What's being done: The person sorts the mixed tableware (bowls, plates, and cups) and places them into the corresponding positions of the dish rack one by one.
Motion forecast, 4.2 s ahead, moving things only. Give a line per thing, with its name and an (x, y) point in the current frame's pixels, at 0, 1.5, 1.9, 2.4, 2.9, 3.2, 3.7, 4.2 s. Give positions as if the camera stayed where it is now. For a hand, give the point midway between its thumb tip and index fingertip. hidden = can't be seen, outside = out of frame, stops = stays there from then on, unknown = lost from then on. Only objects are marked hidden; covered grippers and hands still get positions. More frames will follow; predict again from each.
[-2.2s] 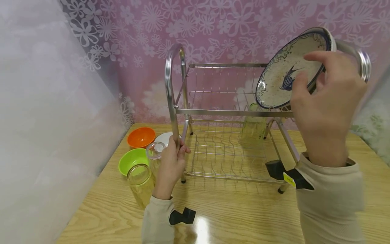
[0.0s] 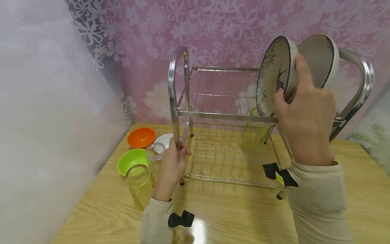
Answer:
yellow transparent cup: (141, 186) (141, 186) (141, 186) (141, 186) (141, 186) (143, 187) (144, 189) (171, 189)
left hand: (190, 147) (188, 146) (188, 146) (189, 145) (152, 165) (148, 180) (155, 185) (186, 189)
right hand: (294, 73) (318, 149) (299, 149) (299, 162) (297, 164) stops

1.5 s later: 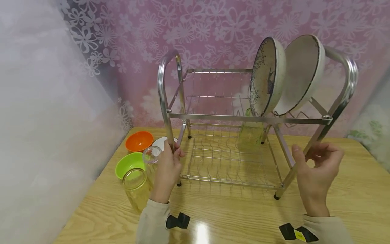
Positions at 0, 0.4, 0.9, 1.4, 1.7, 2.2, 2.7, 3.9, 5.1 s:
yellow transparent cup: (138, 190) (138, 190) (138, 190) (138, 190) (141, 190) (141, 191) (167, 191) (221, 139) (228, 130)
left hand: (184, 148) (184, 148) (184, 147) (147, 168) (145, 183) (152, 187) (181, 191) (228, 136) (234, 128)
right hand: (311, 146) (293, 147) (293, 161) (292, 163) stops

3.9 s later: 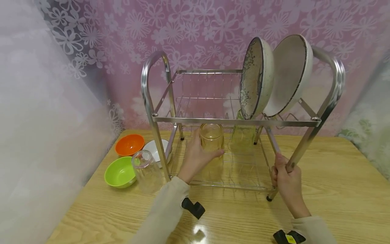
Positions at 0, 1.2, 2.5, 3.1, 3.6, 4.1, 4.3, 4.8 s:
yellow transparent cup: (212, 141) (219, 131) stops
left hand: (219, 138) (226, 129) (224, 127) (219, 129) (217, 133) (215, 137) (214, 137) (213, 141)

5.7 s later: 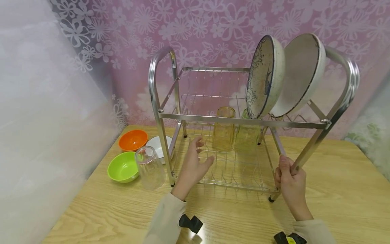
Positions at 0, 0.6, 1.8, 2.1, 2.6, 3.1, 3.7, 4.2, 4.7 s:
clear transparent cup: (150, 167) (150, 167) (150, 167) (150, 167) (151, 166) (150, 166) (151, 168) (151, 176) (156, 185)
left hand: (212, 147) (206, 160) (159, 153) (156, 150) (158, 151) (157, 151) (160, 158) (164, 169) (169, 181)

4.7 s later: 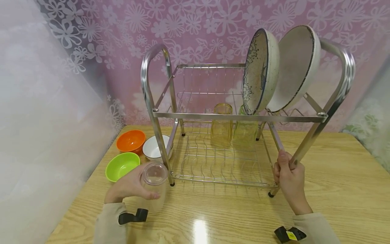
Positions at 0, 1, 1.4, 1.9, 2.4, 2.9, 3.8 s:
clear transparent cup: (154, 185) (181, 177) (188, 154) (197, 136) (196, 128) (196, 126) hidden
left hand: (167, 181) (194, 167) (200, 143) (206, 127) (206, 119) (208, 115) unknown

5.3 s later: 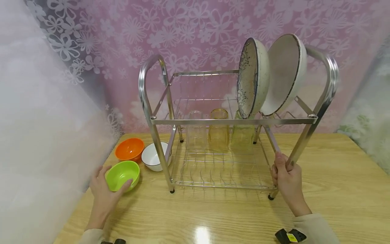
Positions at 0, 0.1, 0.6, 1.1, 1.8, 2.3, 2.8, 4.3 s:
green plastic bowl: (122, 176) (122, 176) (124, 174) (122, 174) (120, 174) (125, 174) (133, 174) (145, 189)
left hand: (126, 172) (127, 175) (125, 173) (124, 174) (117, 172) (121, 170) (129, 170) (148, 181)

